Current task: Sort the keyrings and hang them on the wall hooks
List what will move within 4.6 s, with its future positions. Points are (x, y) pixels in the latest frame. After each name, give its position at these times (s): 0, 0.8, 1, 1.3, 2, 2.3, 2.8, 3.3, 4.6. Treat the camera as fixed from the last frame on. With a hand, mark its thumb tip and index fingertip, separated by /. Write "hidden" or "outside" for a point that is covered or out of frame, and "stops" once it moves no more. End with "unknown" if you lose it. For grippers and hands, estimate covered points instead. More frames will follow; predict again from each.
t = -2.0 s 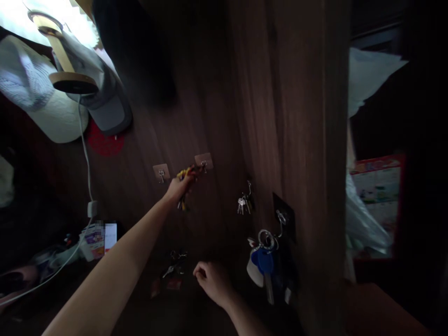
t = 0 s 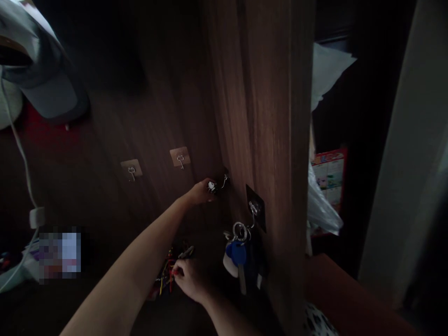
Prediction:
bunch of silver keys: (213, 188) (211, 178) (212, 169) (195, 191) (139, 266) (139, 266) (139, 266) (139, 266) hidden
key bunch with blue fobs and gray charm: (239, 255) (239, 255) (239, 255) (239, 255) (239, 255) (239, 255) (240, 255) (231, 250) (225, 220)
left hand: (213, 199)/(216, 185) (211, 187)/(216, 179) (215, 179)/(218, 169) (201, 200)/(201, 192) (142, 247)/(147, 245) (186, 253)/(187, 240) (253, 275)/(236, 233) (224, 264)/(216, 229) (210, 224)/(227, 194)
right hand: (176, 274)/(171, 275) (175, 275)/(171, 274) (176, 274)/(171, 275) (175, 274)/(171, 275) (179, 261)/(174, 265) (197, 261)/(191, 262) (234, 285)/(226, 278) (268, 283)/(253, 247) (241, 237)/(237, 222)

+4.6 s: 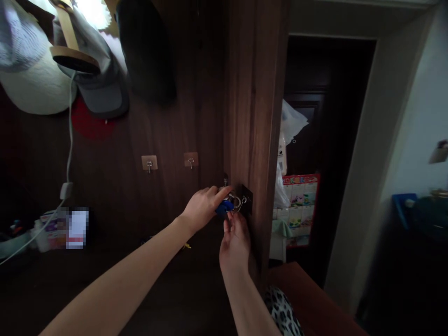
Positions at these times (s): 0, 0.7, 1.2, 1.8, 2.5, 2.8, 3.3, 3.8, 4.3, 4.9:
key bunch with blue fobs and gray charm: (227, 205) (165, 242) (158, 258) (155, 261) (155, 261) (155, 261) (155, 261) (155, 261) (157, 261) (163, 269)
left hand: (216, 207)/(230, 188) (172, 237)/(166, 224) (142, 258)/(146, 241) (125, 245)/(132, 248) (136, 245)/(134, 260) (151, 252)/(141, 266) (115, 247)/(133, 267) (118, 246)/(134, 267) (157, 253)/(156, 244) (161, 257)/(164, 264)
right hand: (237, 217)/(234, 209) (217, 231)/(216, 229) (195, 235)/(194, 235) (196, 239)/(193, 240) (193, 235)/(193, 239) (181, 245)/(189, 257) (201, 230)/(195, 258) (201, 230)/(196, 257) (187, 245)/(186, 240) (189, 252)/(183, 244)

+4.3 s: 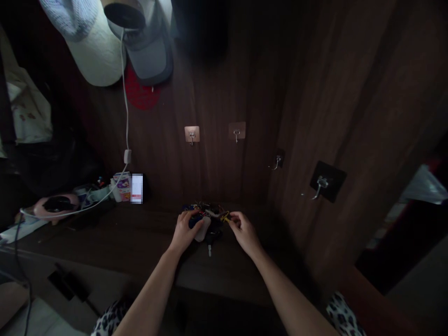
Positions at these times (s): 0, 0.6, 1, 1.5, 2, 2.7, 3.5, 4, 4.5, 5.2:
key bunch with blue fobs and gray charm: (202, 229) (209, 237) (207, 237) (209, 241) stops
yellow loop keyring: (226, 217) (226, 217) (234, 219) (229, 215) (216, 224) (212, 221) (239, 148) (237, 152) stops
left hand: (202, 222)/(200, 213) (206, 226)/(208, 232) (205, 223)/(205, 234) (204, 221)/(205, 219) (212, 227)/(213, 227) (207, 221)/(208, 221) (194, 218)/(196, 219) stops
right hand: (230, 221)/(229, 216) (231, 227)/(224, 218) (237, 224)/(235, 224) (234, 216)/(233, 210) (223, 223)/(216, 219) (217, 223)/(214, 224) (239, 147)/(240, 150) (236, 152)/(237, 154) (233, 172)/(237, 168) (235, 221)/(228, 220)

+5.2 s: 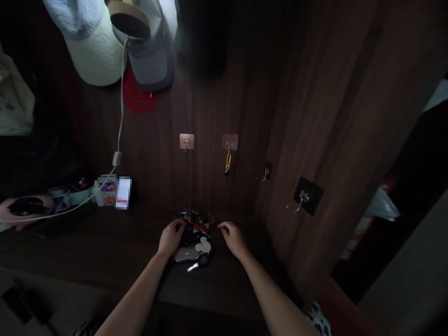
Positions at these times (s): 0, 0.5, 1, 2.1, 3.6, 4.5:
red and multicolored cord keyring: (199, 226) (205, 227) (210, 228) (208, 228) (210, 223) (220, 219)
left hand: (183, 225)/(186, 226) (205, 225)/(208, 224) (207, 233)/(208, 232) (197, 222)/(200, 221) (200, 216)/(201, 218) (207, 227)/(215, 225)
right hand: (223, 230)/(217, 229) (221, 232)/(213, 227) (220, 235)/(212, 226) (227, 228)/(221, 223) (225, 219)/(225, 217) (230, 215)/(229, 215)

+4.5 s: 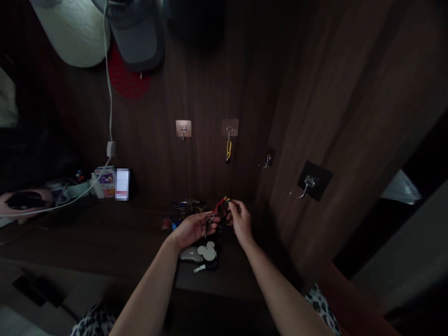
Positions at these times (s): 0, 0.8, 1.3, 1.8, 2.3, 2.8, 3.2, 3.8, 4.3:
red and multicolored cord keyring: (221, 207) (224, 203) (225, 200) (225, 195) (220, 175) (223, 143) (234, 144) (233, 163) (230, 166)
left hand: (208, 216)/(215, 214) (209, 219)/(213, 210) (205, 219)/(212, 207) (201, 212)/(211, 205) (199, 209)/(205, 202) (199, 209)/(203, 203) (200, 210)/(205, 204) (195, 206)/(198, 200) (193, 205)/(196, 200)
right hand: (230, 203)/(229, 203) (233, 202)/(232, 203) (235, 201)/(234, 201) (233, 194)/(234, 193) (220, 169)/(222, 168) (225, 137)/(225, 135) (237, 135)/(238, 132) (237, 159)/(238, 160) (236, 182)/(237, 178)

